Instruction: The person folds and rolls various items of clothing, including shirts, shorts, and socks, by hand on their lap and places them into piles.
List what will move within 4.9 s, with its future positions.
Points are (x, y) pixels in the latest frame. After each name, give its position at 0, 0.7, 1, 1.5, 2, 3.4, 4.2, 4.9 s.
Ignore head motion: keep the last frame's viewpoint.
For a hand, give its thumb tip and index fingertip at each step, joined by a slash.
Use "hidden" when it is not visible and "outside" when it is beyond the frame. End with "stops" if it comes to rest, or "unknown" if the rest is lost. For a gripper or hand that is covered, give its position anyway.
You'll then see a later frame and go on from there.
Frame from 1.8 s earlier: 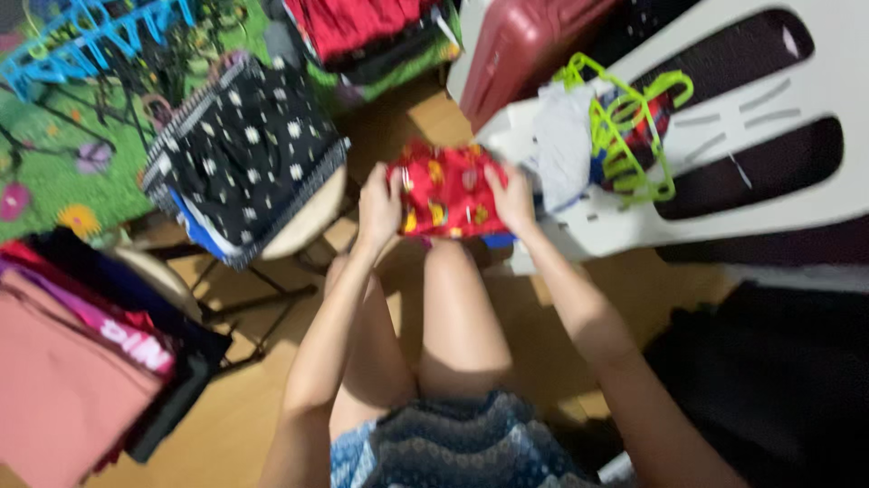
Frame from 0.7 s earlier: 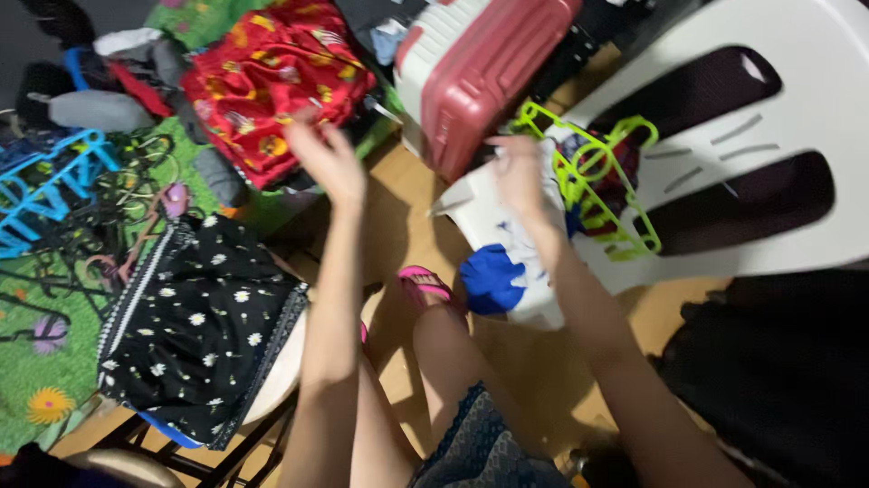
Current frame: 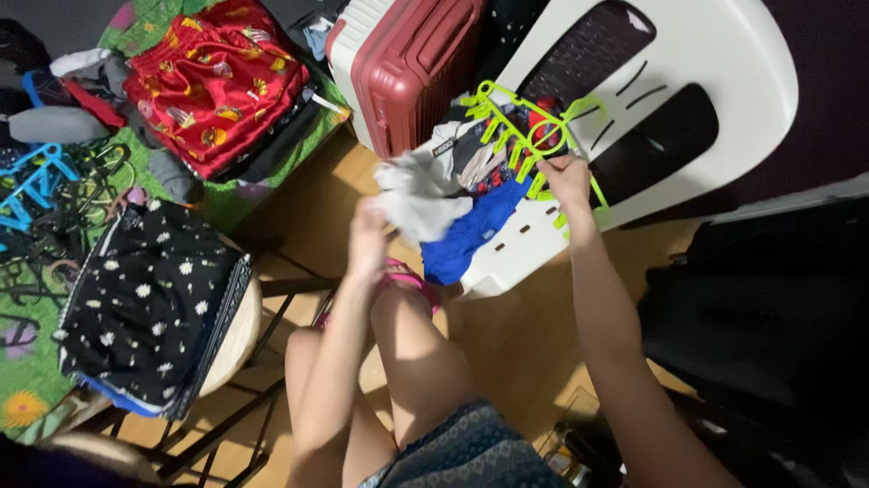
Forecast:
white printed shirt: (418, 197) (385, 335) (387, 351) (372, 379) (376, 374) (402, 372) (458, 303) (451, 314)
lime green clip hanger with clipped garments: (532, 138) (514, 159) stops
left hand: (381, 212)/(388, 204) (327, 323)/(327, 289) (275, 371)/(252, 360) (317, 407)/(300, 354) (385, 393)/(357, 367) (270, 360)/(282, 348) (356, 379)/(342, 358) (291, 343)/(335, 332)
right hand: (540, 162)/(547, 163) (417, 310)/(417, 271) (459, 283)/(440, 275) (405, 435)/(404, 389) (396, 374)/(388, 371) (386, 378)/(363, 376) (603, 313)/(509, 237) (524, 248)/(538, 174)

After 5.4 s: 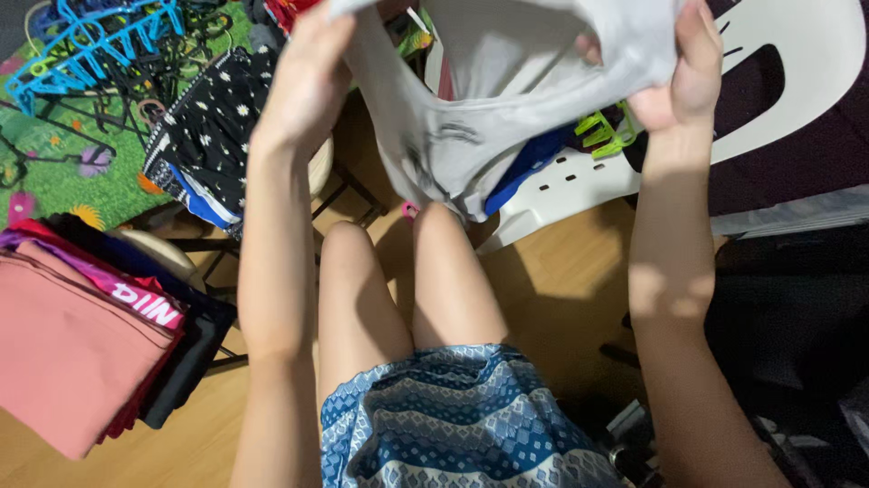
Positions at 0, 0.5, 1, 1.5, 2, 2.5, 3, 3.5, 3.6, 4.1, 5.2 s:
white printed shirt: (482, 108) (459, 93) (442, 174) (432, 409) (399, 245) (388, 183) (399, 127) (389, 152) (391, 158) (411, 282) (410, 241)
right hand: (653, 22)/outside outside (678, 186)/(672, 137) (630, 343)/(583, 303) (475, 281)/(459, 274) (487, 167)/(481, 159) (523, 99)/(525, 88) (505, 115)/(510, 86) (507, 141)/(510, 114) (509, 332)/(505, 325) (477, 218)/(484, 209)

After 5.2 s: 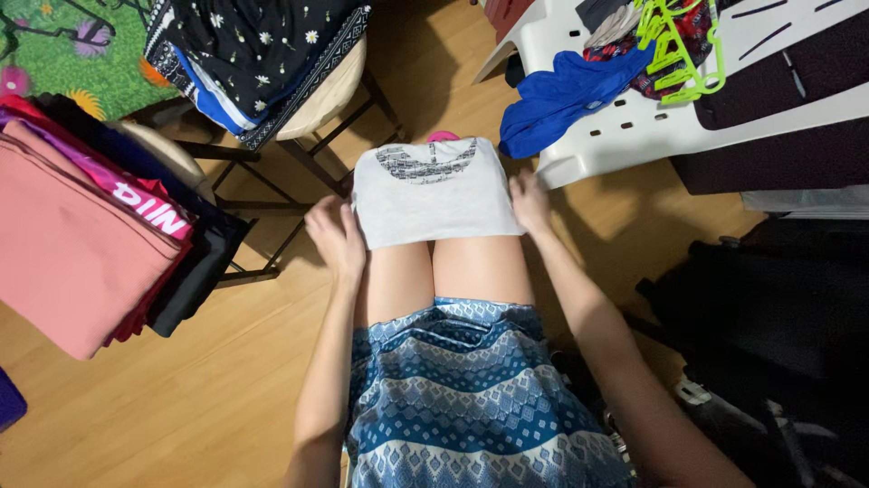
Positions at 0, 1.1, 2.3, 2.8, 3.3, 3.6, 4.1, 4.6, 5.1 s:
white printed shirt: (434, 192) (478, 85) (422, 186) (51, 173) (121, 208) (112, 217) (121, 208) (49, 258) (89, 243)
lime green clip hanger with clipped garments: (679, 47) (679, 47) (679, 47) (679, 47) (679, 47) (679, 47) (679, 47) (679, 47) (686, 4)
left hand: (345, 205)/(338, 201) (436, 153)/(449, 151) (360, 186)/(352, 175) outside (64, 313)/outside (66, 168)/(24, 146) outside (62, 118)/outside (541, 128)/(542, 119)
right hand: (509, 175)/(518, 167) (551, 126)/(547, 94) (427, 176)/(431, 147) (95, 207)/(70, 152) (176, 247)/(130, 181) (186, 248)/(134, 182) (177, 244)/(135, 186) (245, 208)/(222, 177) (656, 49)/(658, 36)

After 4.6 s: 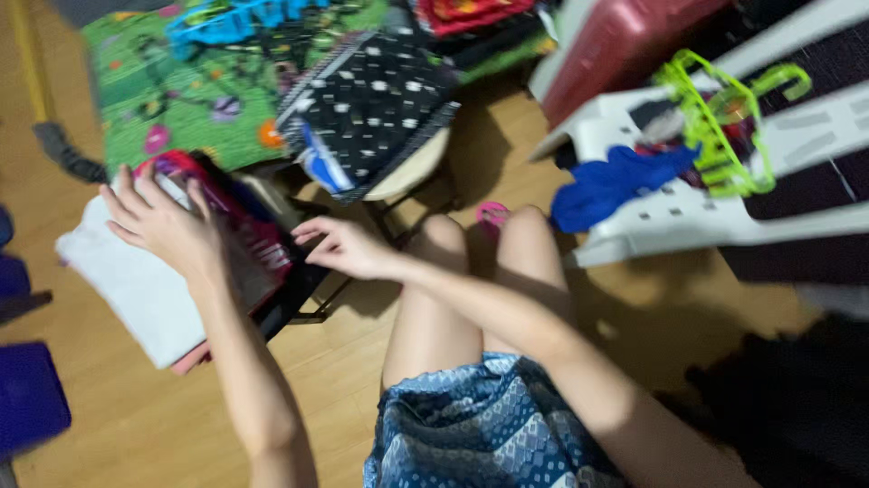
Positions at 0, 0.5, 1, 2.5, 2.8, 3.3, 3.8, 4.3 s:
white printed shirt: (149, 285) (191, 281) stops
lime green clip hanger with clipped garments: (717, 125) (726, 101) (704, 115) outside (781, 170) (785, 189) stops
blue underwear: (614, 183) (614, 183) (607, 198) (649, 208) (664, 177) (663, 124) (591, 165) (594, 196)
left hand: (201, 179)/(157, 163) (584, 204)/(586, 195) (636, 213)/(628, 199) (694, 170)/(678, 164) (726, 138)/(721, 115) (747, 98)/(721, 86) (481, 105)/(470, 95) (516, 159)/(498, 156)
right hand: (319, 256)/(304, 229) (696, 138)/(698, 127) (676, 136)/(690, 144) (847, 157)/(836, 178) (717, 185)/(731, 192) (603, 172)/(643, 145) (667, 190)/(661, 175) (712, 185)/(701, 191)

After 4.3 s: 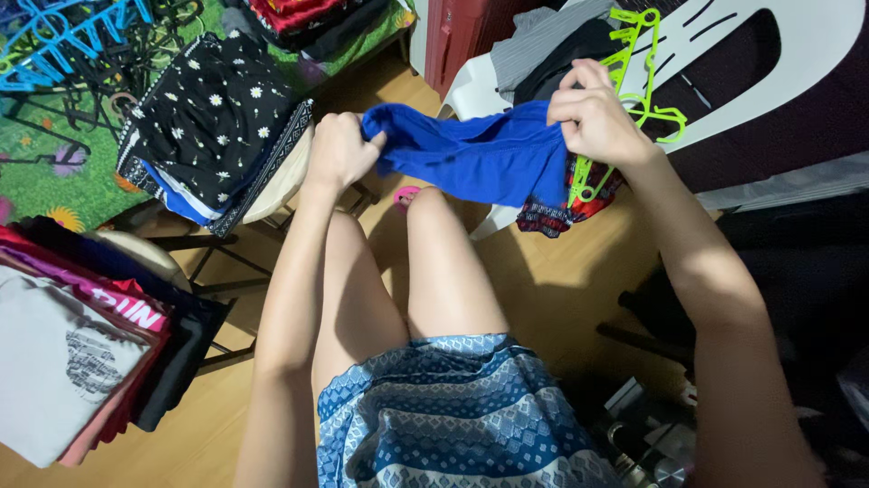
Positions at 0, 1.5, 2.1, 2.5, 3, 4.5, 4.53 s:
blue underwear: (468, 153) (440, 158) (437, 228) (439, 212) (439, 200) (416, 198) (416, 196)
left hand: (382, 134)/(365, 136) (329, 152)/(336, 143) (358, 264)/(368, 258) (425, 255)/(424, 238) (424, 222)/(430, 206) (396, 197)/(399, 203) (393, 194)/(401, 197)
right hand: (563, 117)/(554, 124) (557, 136)/(552, 131) (528, 262)/(530, 261) (477, 259)/(472, 239) (465, 211)/(460, 199) (440, 203)/(438, 183) (438, 201)/(438, 181)

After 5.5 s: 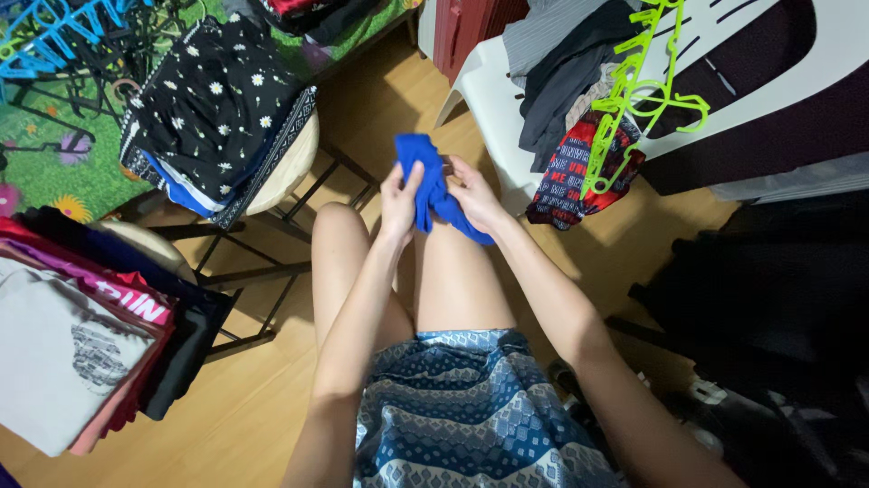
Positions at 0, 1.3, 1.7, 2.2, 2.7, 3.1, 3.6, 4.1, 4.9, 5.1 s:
blue underwear: (429, 187) (452, 185) (451, 190) (439, 171) (476, 150) (475, 169) (486, 156) (512, 175) (493, 169) (495, 171)
left hand: (414, 165)/(420, 158) (435, 175)/(440, 173) (433, 162)/(435, 168) (449, 161)/(421, 164) (458, 150)/(433, 135) (435, 142)/(439, 139) (483, 163)/(460, 129) (485, 155)/(499, 151) (468, 152)/(477, 151) (472, 144)/(486, 148)
right hand: (439, 179)/(432, 161) (456, 179)/(452, 170) (459, 183)/(460, 171) (453, 179)/(467, 141) (503, 148)/(488, 135) (517, 141)/(481, 138) (508, 137)/(496, 129) (552, 160)/(518, 146) (530, 153)/(511, 147) (528, 156)/(504, 155)

